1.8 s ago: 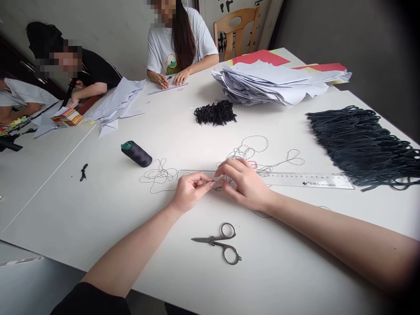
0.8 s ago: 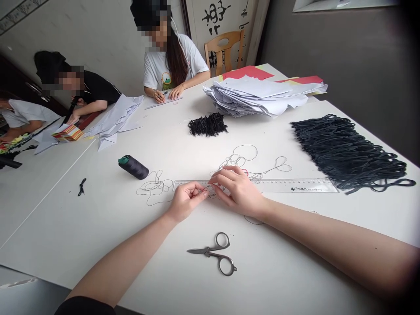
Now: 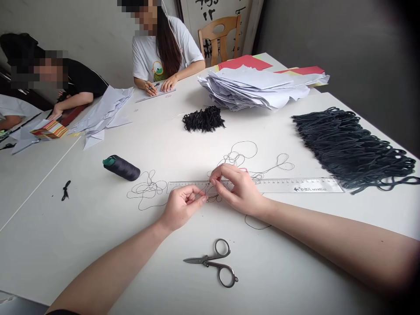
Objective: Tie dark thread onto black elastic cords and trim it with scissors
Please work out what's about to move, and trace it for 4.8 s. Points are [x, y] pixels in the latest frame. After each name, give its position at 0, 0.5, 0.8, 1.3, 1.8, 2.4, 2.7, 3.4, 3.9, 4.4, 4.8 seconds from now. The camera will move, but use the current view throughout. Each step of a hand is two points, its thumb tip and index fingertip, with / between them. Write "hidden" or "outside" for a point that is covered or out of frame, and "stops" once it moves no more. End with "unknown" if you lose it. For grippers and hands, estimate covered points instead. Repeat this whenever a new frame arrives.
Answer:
left hand: [206, 197]/[204, 199] [203, 191]/[202, 197] [200, 188]/[198, 196] [202, 191]/[198, 197] [203, 194]/[200, 198] stops
right hand: [214, 181]/[214, 185] [208, 190]/[207, 194] [208, 193]/[209, 192] [211, 192]/[210, 193] stops

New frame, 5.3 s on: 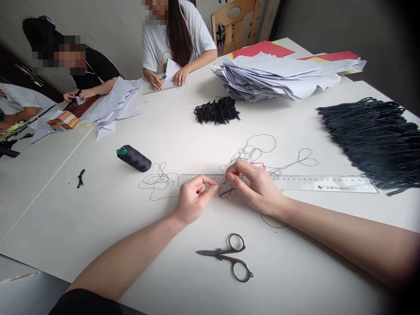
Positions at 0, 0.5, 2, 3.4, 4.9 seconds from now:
left hand: [219, 186]/[214, 191] [213, 179]/[211, 186] [214, 184]/[213, 186] stops
right hand: [229, 175]/[230, 181] [224, 180]/[217, 167] [231, 178]/[220, 170] [228, 180]/[222, 185] [232, 185]/[228, 190]

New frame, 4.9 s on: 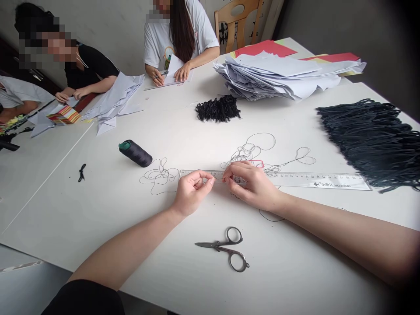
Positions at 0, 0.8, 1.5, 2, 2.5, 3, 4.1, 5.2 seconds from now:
tangled dark thread: [219, 179] [231, 172] [224, 180] [215, 178] [224, 167] [225, 158] [221, 172] [243, 161]
left hand: [216, 180]/[211, 184] [199, 167]/[196, 171] [218, 192]/[218, 174] [200, 179]/[198, 182] [167, 165]/[167, 169] [154, 161]/[155, 163] [152, 160]/[153, 163] [112, 157]/[112, 157]
right hand: [231, 181]/[228, 185] [240, 166]/[240, 173] [227, 186]/[226, 189] [227, 181]/[222, 177] [240, 160]/[238, 160] [240, 164]/[238, 149] [223, 175]/[224, 184] [282, 119]/[279, 134]

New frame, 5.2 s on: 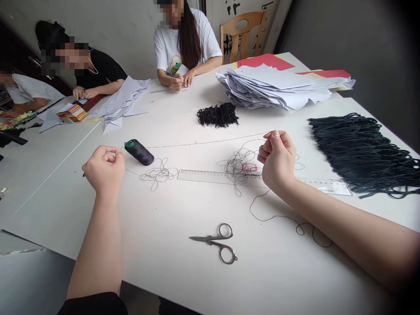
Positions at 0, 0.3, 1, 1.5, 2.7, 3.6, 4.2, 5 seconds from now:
tangled dark thread: [236, 163] [237, 163] [213, 183] [213, 176] [210, 181] [207, 181] [206, 181] [201, 181]
left hand: [118, 154]/[119, 153] [121, 167]/[121, 165] [194, 182]/[192, 184] [148, 166]/[152, 158] [161, 171]/[163, 173] [172, 171]/[176, 150] [144, 160]/[145, 142] [174, 174]/[182, 160]
right hand: [272, 127]/[270, 141] [266, 131]/[262, 146] [219, 188]/[218, 194] [220, 177]/[220, 181] [219, 183]/[218, 187] [218, 180]/[216, 184] [218, 180]/[218, 185] [217, 183]/[216, 187]

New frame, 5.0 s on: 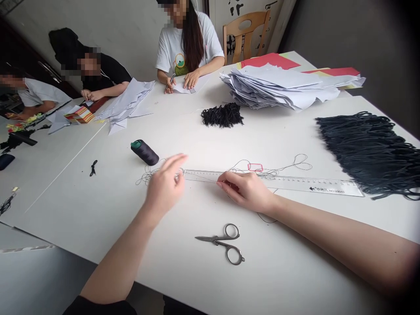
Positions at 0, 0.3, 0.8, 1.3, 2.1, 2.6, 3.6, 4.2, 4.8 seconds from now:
tangled dark thread: [207, 181] [208, 181] [212, 180] [219, 183] [218, 186] [219, 182] [210, 174] [212, 172] [213, 184]
left hand: [180, 174]/[188, 160] [180, 174]/[182, 176] [199, 180]/[200, 167] [217, 185]/[216, 185] [220, 187]/[221, 187] [221, 186]/[216, 189] [200, 168]/[201, 174] [191, 163]/[193, 169] [207, 181]/[211, 183]
right hand: [223, 183]/[222, 187] [225, 183]/[221, 187] [225, 181]/[224, 184] [227, 177]/[226, 181] [222, 185]/[221, 187] [225, 179]/[222, 182] [225, 177]/[220, 172] [245, 168]/[239, 159] [216, 189]/[220, 200]

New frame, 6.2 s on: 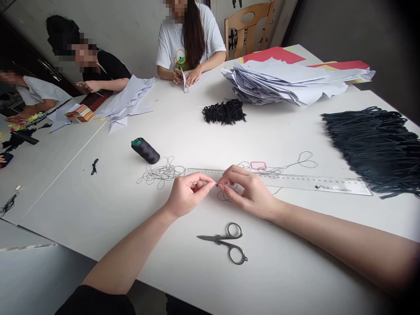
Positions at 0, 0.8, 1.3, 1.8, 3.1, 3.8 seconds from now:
left hand: [213, 184]/[212, 189] [214, 187]/[211, 190] [223, 183]/[226, 185] [222, 185]/[218, 191] stops
right hand: [223, 187]/[220, 189] [226, 185]/[224, 189] [225, 180]/[222, 182] [226, 179]/[225, 182] [226, 184]/[225, 187] [224, 184]/[224, 188]

